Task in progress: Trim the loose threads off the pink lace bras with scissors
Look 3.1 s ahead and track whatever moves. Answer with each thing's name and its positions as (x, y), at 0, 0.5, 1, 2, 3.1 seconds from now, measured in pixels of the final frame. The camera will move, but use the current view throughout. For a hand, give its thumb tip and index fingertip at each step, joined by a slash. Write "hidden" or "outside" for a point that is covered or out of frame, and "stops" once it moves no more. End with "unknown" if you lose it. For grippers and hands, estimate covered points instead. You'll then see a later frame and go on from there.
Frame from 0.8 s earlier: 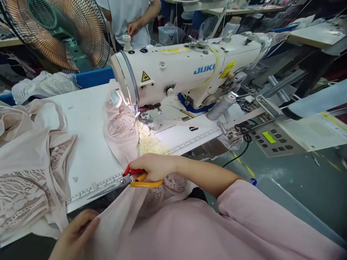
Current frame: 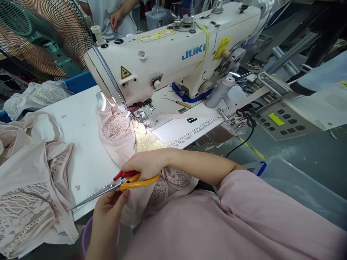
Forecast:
scissors with orange and red handles: (118, 185) (118, 187) (149, 183) (149, 196) (182, 178)
pink lace bra: (153, 191) (152, 193) (142, 198) (144, 193) (151, 198)
left hand: (127, 189)/(127, 186) (129, 191)/(128, 189) (123, 192)/(124, 195) (121, 194)/(123, 203) (128, 216)/(131, 212)
right hand: (136, 182)/(136, 178) (133, 186)/(134, 178) (147, 209)/(152, 191) (151, 213)/(162, 203) (171, 181)/(183, 176)

